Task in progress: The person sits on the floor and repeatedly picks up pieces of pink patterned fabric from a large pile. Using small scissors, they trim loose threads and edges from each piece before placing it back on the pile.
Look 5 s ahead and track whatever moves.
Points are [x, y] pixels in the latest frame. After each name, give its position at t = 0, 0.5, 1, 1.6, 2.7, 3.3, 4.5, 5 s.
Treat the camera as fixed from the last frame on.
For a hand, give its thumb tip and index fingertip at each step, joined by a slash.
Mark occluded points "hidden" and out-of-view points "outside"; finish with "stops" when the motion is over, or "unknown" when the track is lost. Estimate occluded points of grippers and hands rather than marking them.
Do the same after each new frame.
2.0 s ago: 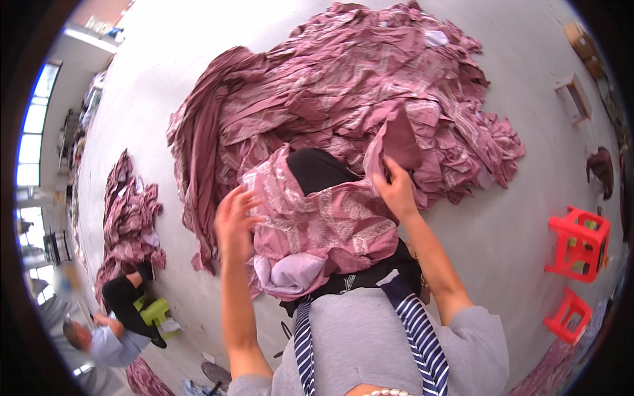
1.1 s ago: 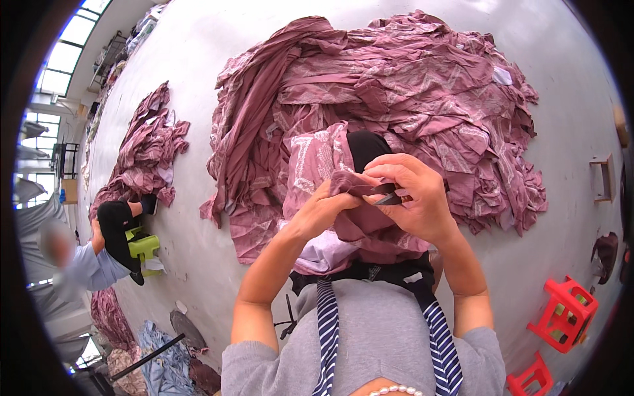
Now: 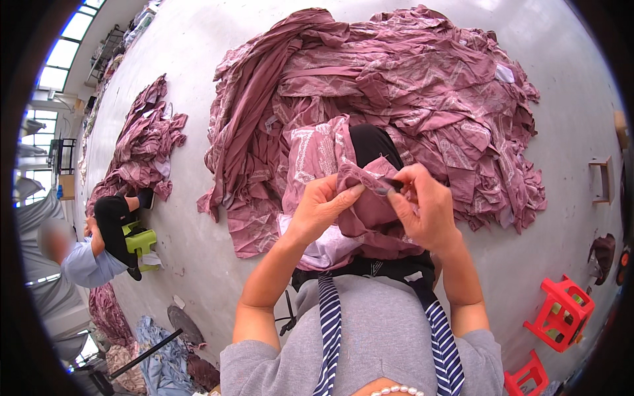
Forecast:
small thread snips: [390, 186] [380, 186] [377, 187] [378, 187] hidden [426, 208] [426, 220] [417, 219]
pink patterned garment: [337, 198] [338, 197] [338, 197] [338, 197] [366, 202] [366, 213] [368, 205] [367, 203]
left hand: [357, 187]/[362, 189] [364, 193]/[370, 191] [370, 201]/[378, 198] [367, 200]/[372, 198] [327, 225]/[331, 219] [352, 248]/[350, 243] [390, 218]/[395, 211] [390, 222]/[397, 216]
right hand: [386, 196]/[400, 175] [378, 197]/[390, 182] [374, 194]/[385, 179] [376, 199]/[389, 183] [465, 148]/[463, 159] [419, 205]/[423, 210] [421, 227]/[432, 216] [412, 223]/[421, 212]

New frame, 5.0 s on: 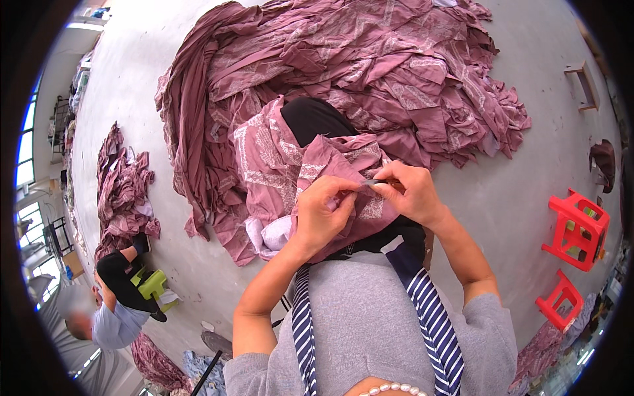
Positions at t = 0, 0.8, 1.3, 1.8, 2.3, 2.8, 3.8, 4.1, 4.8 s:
small thread snips: [378, 182] [343, 203] [364, 172] [359, 155] [356, 175] [373, 155] hidden hidden hidden
pink patterned garment: [317, 183] [297, 179] [317, 187] [321, 186] [320, 185] [321, 185] [317, 177] [188, 194] [204, 163]
left hand: [350, 194]/[354, 186] [338, 210]/[328, 146] [303, 195]/[322, 184] [308, 175]/[322, 177] [310, 170]/[325, 174] [312, 166]/[325, 172] [292, 209]/[296, 188] [127, 273]/[115, 268] [191, 282]/[183, 279]
right hand: [374, 188]/[381, 173] [343, 201]/[339, 186] [347, 179]/[353, 185] [352, 163]/[359, 153] [347, 187]/[356, 168] [358, 171]/[365, 149] [390, 129]/[398, 138] [395, 108]/[401, 116] [395, 64]/[395, 60]

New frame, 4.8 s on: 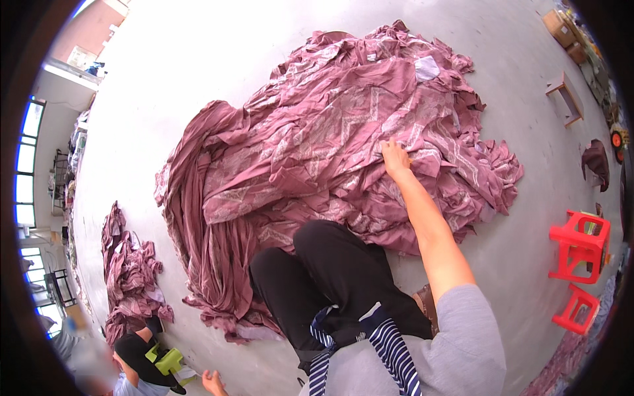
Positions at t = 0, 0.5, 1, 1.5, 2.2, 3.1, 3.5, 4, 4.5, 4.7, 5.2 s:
small thread snips: hidden hidden hidden [370, 287] [335, 239] [350, 316] [356, 326] [355, 305] [337, 316] stops
pink patterned garment: [322, 148] [341, 175] [304, 254] [293, 288] [304, 290] [286, 297] stops
left hand: [214, 369]/[205, 366] [258, 303]/[253, 295] [285, 325]/[286, 302] [251, 332]/[245, 327] [315, 320]/[321, 309] [314, 314]/[312, 308] [317, 317]/[315, 309] [319, 324]/[316, 307] [313, 325]/[311, 309] [315, 327]/[313, 310] [324, 325]/[323, 311]
right hand: [388, 153]/[388, 148] [385, 210]/[386, 207] [281, 349]/[270, 343] [368, 294]/[357, 276] [335, 241]/[337, 230] [355, 311]/[347, 310] [338, 327]/[333, 320] [334, 308]/[336, 298] [330, 323]/[334, 312] [332, 323]/[336, 313] [334, 328]/[339, 315]

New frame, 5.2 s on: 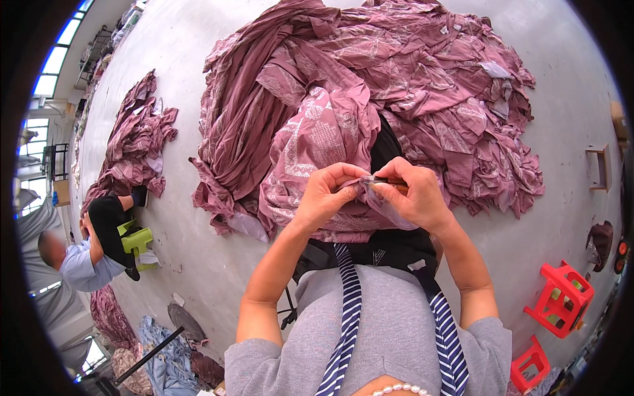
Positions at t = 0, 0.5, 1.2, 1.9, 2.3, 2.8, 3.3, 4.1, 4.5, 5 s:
small thread snips: [384, 181] [433, 138] [411, 184] [404, 233] [340, 195] [364, 198] [393, 205] [385, 178] [364, 184] [384, 176]
pink patterned garment: [324, 156] [329, 159] [328, 166] [338, 178] [328, 174] [326, 177] [338, 165] stops
left hand: [360, 187]/[365, 173] [348, 185]/[354, 174] [251, 181]/[258, 174] [361, 159]/[351, 158] [317, 180]/[315, 173] [295, 214]/[293, 200] [328, 200]/[306, 206] [342, 201]/[322, 201] [348, 203]/[326, 202] [326, 177]/[313, 175]
right hand: [374, 188]/[384, 177] [434, 137]/[425, 137] [401, 191]/[406, 179] [402, 235]/[402, 225] [341, 211]/[329, 191] [348, 205]/[349, 195] [379, 204]/[383, 188] [381, 190]/[392, 173] [364, 194]/[376, 173] [368, 176]/[374, 161]

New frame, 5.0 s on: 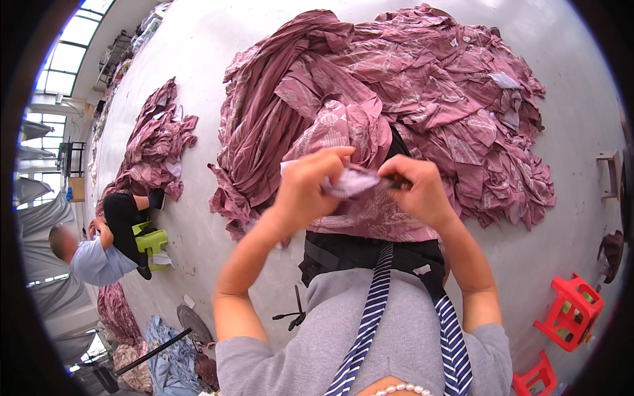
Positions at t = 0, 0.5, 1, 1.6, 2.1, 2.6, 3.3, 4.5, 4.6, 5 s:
small thread snips: [392, 182] [421, 156] [431, 158] [411, 130] [389, 178] [367, 221] [456, 186] [438, 220] [437, 225] [434, 234]
pink patterned garment: [349, 168] [358, 172] [353, 169] [359, 172] [295, 171] [298, 200] [328, 187] [339, 198] [337, 199] [332, 195]
left hand: [338, 183]/[325, 180] [329, 146]/[318, 124] [297, 139]/[306, 141] [335, 147]/[317, 124] [204, 163]/[199, 151] [196, 216]/[197, 208] [422, 190]/[414, 183] [394, 213]/[398, 193] [391, 211]/[395, 191] [386, 194]/[375, 185]
right hand: [377, 182]/[383, 168] [409, 154]/[408, 161] [419, 158]/[419, 164] [402, 134]/[405, 141] [397, 168]/[398, 132] [375, 221]/[373, 215] [454, 183]/[441, 193] [422, 218]/[423, 217] [421, 223]/[424, 220] [420, 236]/[425, 219]

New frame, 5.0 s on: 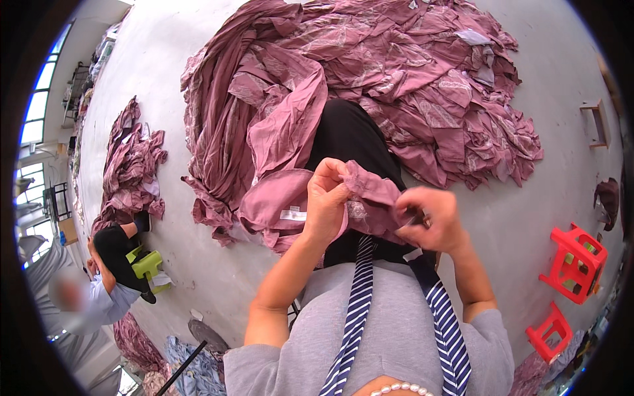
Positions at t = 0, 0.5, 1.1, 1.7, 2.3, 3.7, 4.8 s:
small thread snips: [416, 217] [380, 186] [383, 200] [423, 166] [411, 168] [430, 164] [385, 180]
left hand: [355, 182]/[342, 174] [362, 191]/[350, 181] [345, 181]/[340, 170] [334, 198]/[348, 194] [339, 175]/[350, 165] [351, 172]/[365, 168] [350, 176]/[366, 174]
right hand: [401, 221]/[404, 202] [377, 195]/[386, 179] [379, 200]/[379, 181] [396, 162]/[399, 168] [389, 163]/[395, 164] [394, 165]/[406, 153] [383, 189]/[393, 170]

